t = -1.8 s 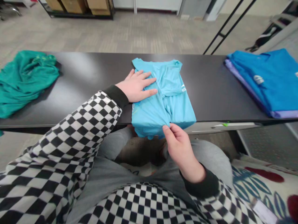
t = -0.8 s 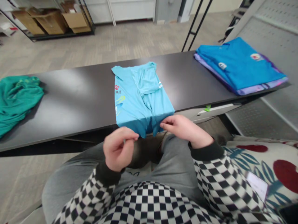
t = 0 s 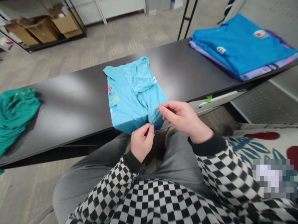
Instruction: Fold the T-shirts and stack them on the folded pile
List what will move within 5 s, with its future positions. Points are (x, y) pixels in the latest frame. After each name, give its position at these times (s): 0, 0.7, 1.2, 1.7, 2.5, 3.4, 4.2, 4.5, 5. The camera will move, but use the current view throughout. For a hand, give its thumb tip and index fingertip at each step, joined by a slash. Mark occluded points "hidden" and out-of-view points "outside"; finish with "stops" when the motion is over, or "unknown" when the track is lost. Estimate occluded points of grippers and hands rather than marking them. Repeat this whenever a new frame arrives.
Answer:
light blue T-shirt: (135, 96) (134, 99) (136, 98) (138, 100) (142, 105) (116, 105) (131, 90) (120, 105) (127, 145)
left hand: (154, 127)/(154, 136) (154, 127)/(152, 124) (146, 125)/(146, 128) (129, 135)/(126, 133) (145, 152)/(144, 145) (77, 109)/(95, 120) (120, 128)/(124, 120) (97, 141)/(105, 136) (49, 74)/(72, 66)
right hand: (159, 109)/(158, 112) (160, 112)/(154, 108) (162, 111)/(157, 106) (171, 111)/(172, 117) (153, 149)/(151, 148) (188, 76)/(194, 88) (160, 119)/(151, 110) (174, 124)/(163, 122) (151, 49)/(153, 53)

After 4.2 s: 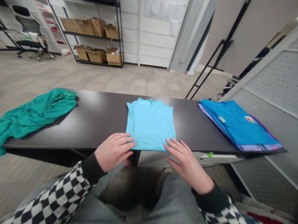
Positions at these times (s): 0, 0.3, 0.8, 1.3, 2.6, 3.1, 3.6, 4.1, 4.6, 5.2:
light blue T-shirt: (151, 124) (148, 135) (146, 168) (148, 135) (155, 124) (151, 126) (166, 131) (170, 129) (158, 131) (157, 143)
left hand: (130, 153)/(137, 146) (117, 160)/(128, 158) (123, 108)/(129, 103) (135, 103)/(137, 101) (114, 101)/(115, 96) (114, 102)/(115, 98) (121, 103)/(122, 98) (145, 129)/(148, 119) (131, 155)/(142, 140) (125, 165)/(145, 165)
right hand: (167, 158)/(162, 147) (183, 169)/(176, 164) (183, 117)/(181, 115) (163, 106)/(161, 106) (140, 151)/(135, 130) (135, 130)/(141, 116) (176, 135)/(173, 121) (200, 151)/(191, 130) (150, 165)/(152, 144) (207, 179)/(190, 163)

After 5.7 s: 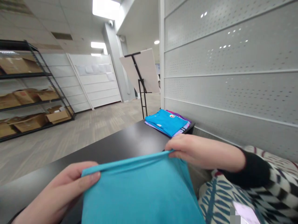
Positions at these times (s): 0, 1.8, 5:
light blue T-shirt: (140, 193) (170, 123) (170, 123)
green marathon T-shirt: hidden outside (96, 168)
left hand: (100, 163)/(104, 170) (19, 221)/(23, 220) (31, 186)/(31, 183)
right hand: (169, 153)/(167, 157) (146, 187)/(142, 181) (129, 136)/(129, 140)

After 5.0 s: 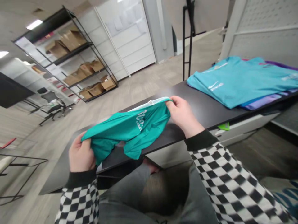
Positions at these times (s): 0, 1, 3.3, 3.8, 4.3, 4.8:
green marathon T-shirt: (130, 129) (147, 135) (133, 177) (148, 137) (142, 139) (146, 139)
left hand: (89, 132)/(90, 130) (138, 155)/(137, 158) (24, 159)/(44, 154) (118, 118)/(114, 121) (103, 123)/(99, 132) (94, 138)/(91, 140)
right hand: (165, 100)/(165, 105) (170, 96)/(169, 107) (177, 90)/(183, 87) (148, 101)/(154, 99) (163, 89)/(167, 91) (186, 101)/(195, 100)

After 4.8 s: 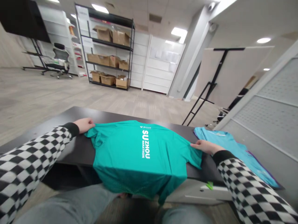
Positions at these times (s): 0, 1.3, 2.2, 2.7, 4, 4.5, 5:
left hand: (97, 125)/(92, 126) (141, 134)/(137, 125) (141, 118)/(137, 113) (122, 146)/(123, 134) (103, 131)/(102, 123) (125, 123)/(123, 117) (128, 124)/(125, 116)
right hand: (189, 144)/(197, 147) (155, 134)/(158, 129) (157, 117)/(158, 117) (166, 149)/(166, 138) (183, 141)/(187, 136) (172, 130)/(173, 126) (171, 127)/(174, 121)

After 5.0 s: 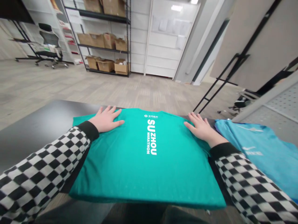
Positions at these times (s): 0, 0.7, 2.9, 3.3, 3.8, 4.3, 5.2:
green marathon T-shirt: (148, 156) (148, 156) (166, 160) (160, 156) (147, 161) (148, 158) (156, 169)
left hand: (125, 120)/(122, 110) (141, 122)/(140, 111) (178, 122)/(175, 120) (132, 115)/(133, 114) (127, 120)/(129, 123) (126, 117)/(129, 117) outside
right hand: (185, 122)/(187, 113) (166, 123)/(167, 113) (204, 127)/(208, 128) (185, 104)/(191, 105) (126, 116)/(130, 118) (213, 148)/(208, 151) (177, 214)/(178, 220)

